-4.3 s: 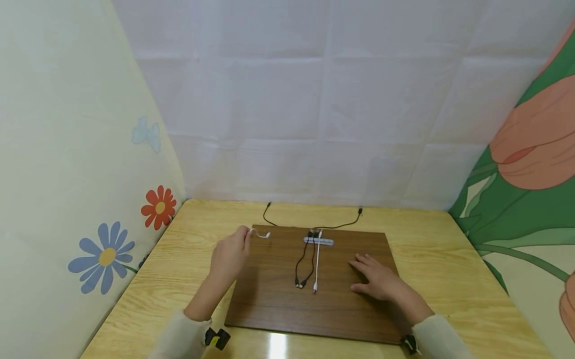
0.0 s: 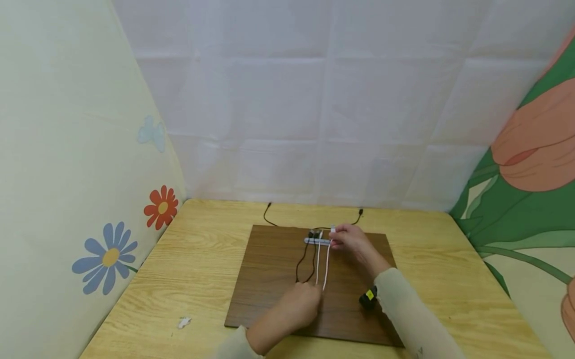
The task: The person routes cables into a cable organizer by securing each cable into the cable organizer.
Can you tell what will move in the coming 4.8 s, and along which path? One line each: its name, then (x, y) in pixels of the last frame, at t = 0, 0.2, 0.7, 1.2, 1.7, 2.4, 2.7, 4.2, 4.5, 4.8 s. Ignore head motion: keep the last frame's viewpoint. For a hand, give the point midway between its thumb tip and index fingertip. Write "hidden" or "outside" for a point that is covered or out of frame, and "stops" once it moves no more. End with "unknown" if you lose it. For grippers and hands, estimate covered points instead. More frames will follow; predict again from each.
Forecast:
left hand: (318, 305) (317, 305) (320, 305) (324, 308) (323, 307) (327, 307) (326, 309) (327, 313) stops

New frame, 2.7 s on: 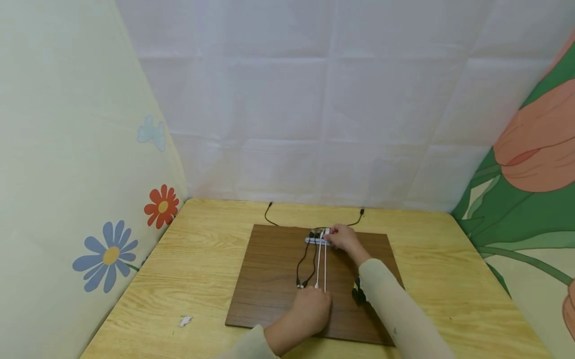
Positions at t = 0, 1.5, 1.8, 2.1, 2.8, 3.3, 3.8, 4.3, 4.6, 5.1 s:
left hand: (327, 309) (328, 312) (327, 314) (327, 314) (326, 313) (325, 311) (323, 308) (322, 307) (320, 302) (312, 289)

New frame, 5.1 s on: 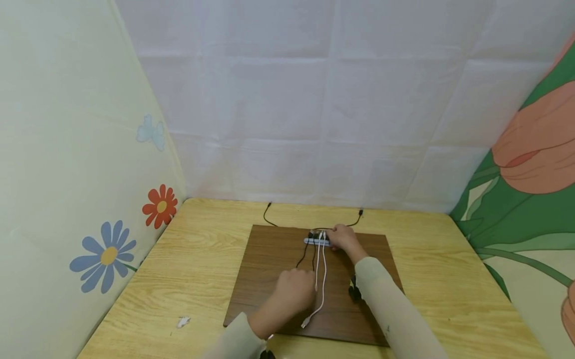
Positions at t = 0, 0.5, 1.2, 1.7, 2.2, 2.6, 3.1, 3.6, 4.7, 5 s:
left hand: (311, 290) (302, 271) (285, 261) (285, 272) unknown
right hand: (334, 238) (334, 238) (334, 238) (335, 234) (356, 230) (360, 228) (360, 228) (361, 228) (354, 213) (350, 206)

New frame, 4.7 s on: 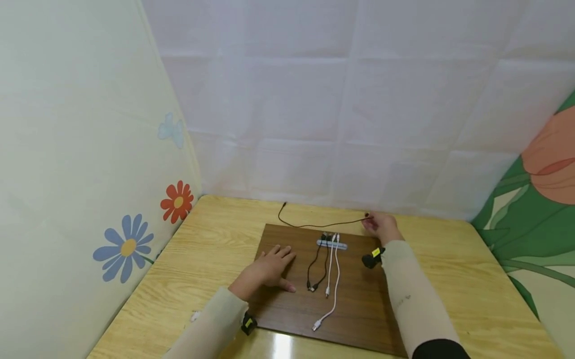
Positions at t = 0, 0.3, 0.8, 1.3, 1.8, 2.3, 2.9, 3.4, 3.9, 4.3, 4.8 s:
long black USB cable: (323, 225) (320, 225) (318, 228) (316, 238) (313, 247) (314, 262) (322, 280) (329, 291) (332, 297) (334, 298) (335, 301)
right hand: (369, 217) (365, 210) (357, 204) (351, 205) (361, 208) (364, 217) (360, 227) (354, 236) (351, 240) (348, 241) (346, 241)

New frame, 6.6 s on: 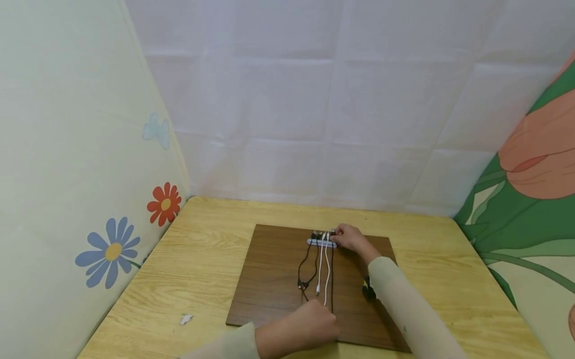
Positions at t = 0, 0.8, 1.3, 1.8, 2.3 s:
left hand: (325, 339) (343, 347) (345, 344) (349, 341) (359, 352)
right hand: (337, 240) (341, 258) (345, 285) (358, 291) (376, 294)

